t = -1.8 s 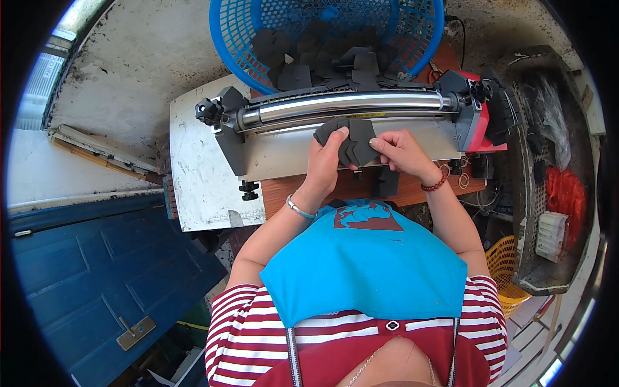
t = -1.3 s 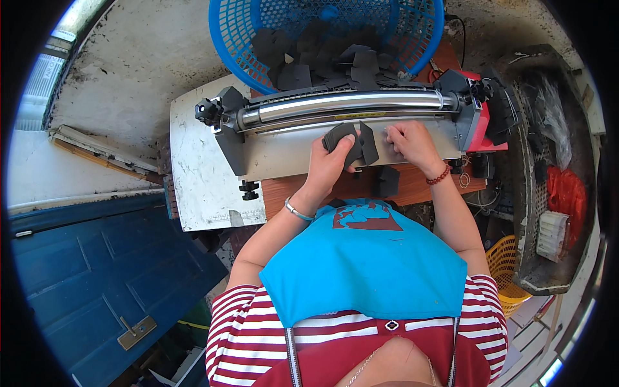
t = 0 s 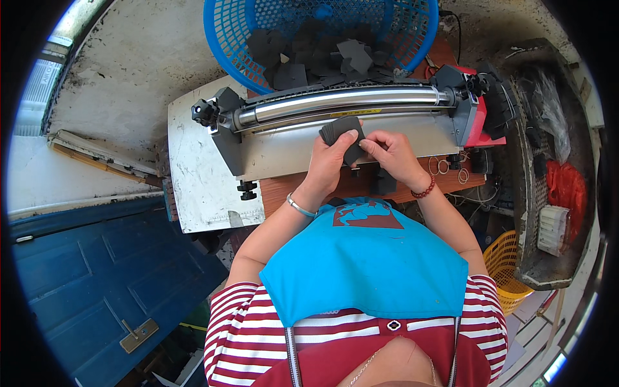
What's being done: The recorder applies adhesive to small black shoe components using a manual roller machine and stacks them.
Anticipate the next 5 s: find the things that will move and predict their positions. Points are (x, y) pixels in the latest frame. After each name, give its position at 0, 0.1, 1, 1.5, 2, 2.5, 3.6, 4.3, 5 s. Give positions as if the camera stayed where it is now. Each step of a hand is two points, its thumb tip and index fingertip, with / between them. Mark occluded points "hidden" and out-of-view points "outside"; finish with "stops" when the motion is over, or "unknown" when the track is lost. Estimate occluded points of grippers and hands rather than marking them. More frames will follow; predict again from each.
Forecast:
stack of black shoe components: (343, 135) (344, 137) (347, 137) (345, 135) (345, 138) (342, 132) (347, 133) (343, 133) (385, 127)
left hand: (348, 129)/(357, 127) (340, 129)/(352, 130) (335, 129)/(345, 140) (332, 128)/(340, 142) (339, 132)/(343, 138) (331, 127)/(337, 138) (333, 130)/(340, 144) (331, 129)/(340, 142) (356, 146)/(369, 142)
right hand: (361, 143)/(362, 148) (364, 143)/(364, 151) (389, 140)/(396, 154) (373, 141)/(377, 157) (376, 140)/(381, 158) (376, 139)/(385, 157) (368, 138)/(373, 153) (383, 133)/(390, 149) (390, 120)/(399, 136)

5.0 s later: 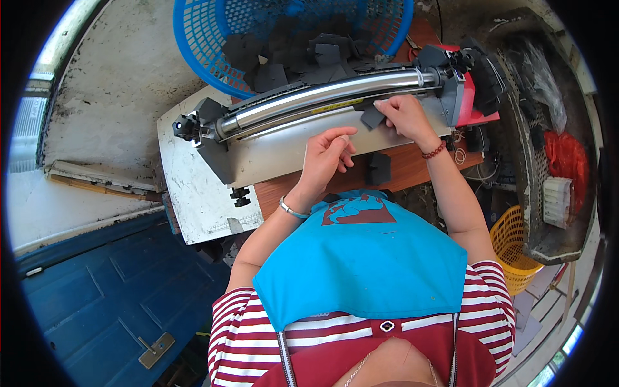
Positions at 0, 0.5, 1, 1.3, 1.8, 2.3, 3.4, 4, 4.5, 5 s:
stack of black shoe components: (378, 168) (377, 166) (377, 167) (384, 168) (390, 166) (390, 160) (375, 134) (358, 138) (352, 135) (350, 135)
left hand: (342, 139)/(355, 132) (371, 185)/(371, 178) (374, 186)/(368, 181) (375, 182)/(367, 173) (381, 173)/(384, 160) (388, 168)/(386, 151) (377, 136)/(374, 127) (356, 131)/(362, 125) (348, 131)/(352, 128) (352, 135)/(352, 129)
right hand: (375, 108)/(386, 122) (389, 170)/(394, 171) (381, 177)/(389, 172) (389, 174)/(391, 170) (393, 177)/(392, 163) (399, 168)/(390, 155) (389, 154)/(391, 139) (393, 139)/(385, 144) (386, 142)/(389, 141) (384, 140)/(388, 141)

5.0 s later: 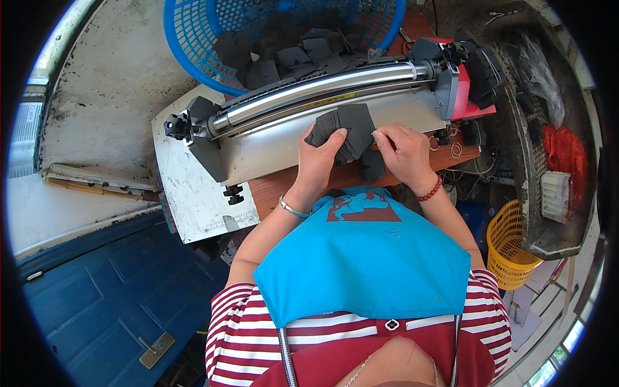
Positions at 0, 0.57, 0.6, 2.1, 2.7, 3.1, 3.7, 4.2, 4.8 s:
stack of black shoe components: (342, 131) (343, 133) (343, 133) (326, 128) stops
left hand: (344, 130)/(344, 125) (346, 136)/(344, 124) (346, 136)/(343, 124) (326, 130)/(321, 114) (325, 130)/(321, 117) (319, 128)/(317, 116) (321, 123)/(319, 111) (323, 124)/(325, 114) (321, 125)/(323, 115)
right hand: (377, 136)/(381, 136) (376, 136)/(381, 138) (377, 135)/(382, 138) (355, 130)/(361, 141) (352, 134)/(358, 142) (357, 132)/(363, 142) (353, 132)/(359, 144) (355, 117)/(364, 134) (370, 115)/(382, 130)

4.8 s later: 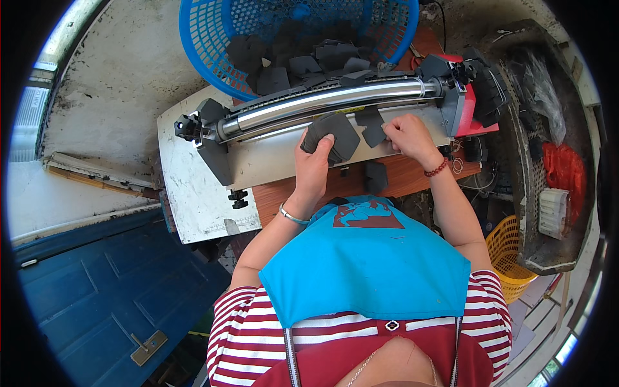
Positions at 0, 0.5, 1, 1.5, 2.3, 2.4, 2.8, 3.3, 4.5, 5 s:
stack of black shoe components: (333, 135) (332, 136) (334, 136) (329, 136) (333, 136) (328, 135) (334, 134) (333, 137) (333, 137) (316, 135)
left hand: (329, 136)/(331, 126) (329, 134)/(333, 126) (330, 135)/(331, 126) (324, 136)/(320, 122) (331, 135)/(331, 124) (327, 134)/(328, 124) (327, 134)/(334, 125) (326, 134)/(334, 130) (328, 133)/(334, 127) (313, 135)/(316, 127)
right hand: (377, 128)/(387, 143) (360, 140)/(366, 154) (361, 140)/(369, 156) (367, 138)/(371, 152) (357, 135)/(367, 150) (360, 139)/(372, 154) (361, 125)/(371, 140) (360, 138)/(366, 157) (360, 136)/(367, 152) (364, 136)/(373, 150)

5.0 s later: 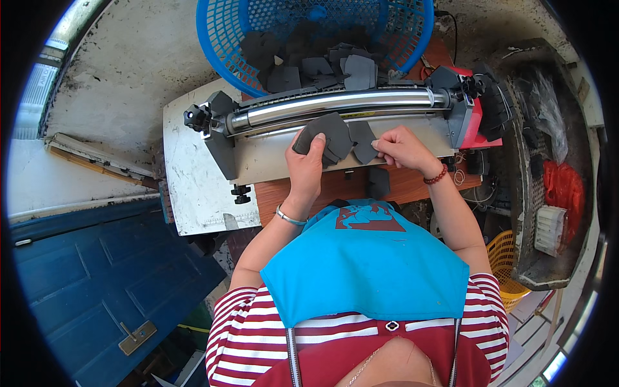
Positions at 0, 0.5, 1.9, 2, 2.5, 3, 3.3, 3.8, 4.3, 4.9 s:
left hand: (322, 136)/(326, 129) (320, 135)/(328, 130) (316, 139)/(322, 134) (312, 139)/(318, 133) (319, 138)/(325, 135) (315, 139)/(318, 134) (308, 139)/(311, 132) (318, 138)/(321, 134) (324, 137)/(329, 134) (311, 136)/(321, 132)
right hand: (371, 141)/(380, 156) (361, 140)/(371, 157) (362, 138)/(369, 155) (362, 135)/(373, 150) (352, 142)/(362, 158) (360, 137)/(367, 154) (361, 134)/(372, 147) (360, 139)/(373, 153) (348, 145)/(356, 158) (363, 132)/(375, 148)

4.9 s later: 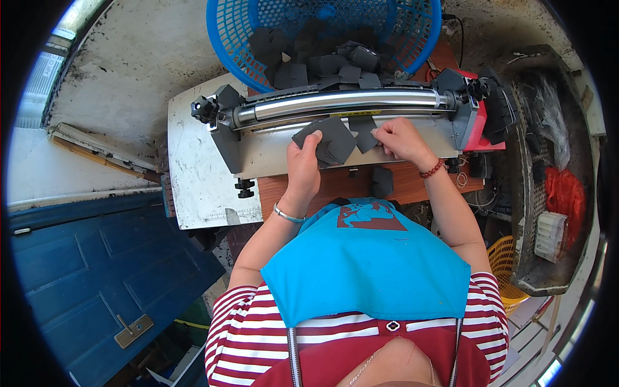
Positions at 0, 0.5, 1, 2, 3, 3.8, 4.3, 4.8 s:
stack of black shoe components: (326, 140) (322, 138) (335, 140) (327, 139) (349, 136) (354, 145) (347, 139) (342, 137)
left hand: (317, 132)/(328, 129) (314, 132)/(325, 128) (327, 133)/(339, 130) (324, 131)/(335, 123) (339, 130)/(350, 127) (343, 145)/(352, 151) (333, 138)/(342, 148) (329, 135)/(338, 145)
right hand: (369, 131)/(380, 147) (363, 137)/(373, 152) (359, 136)/(369, 153) (370, 132)/(380, 147) (370, 140)/(375, 153) (378, 148)/(379, 160) (383, 139)/(387, 154) (369, 138)/(380, 154)

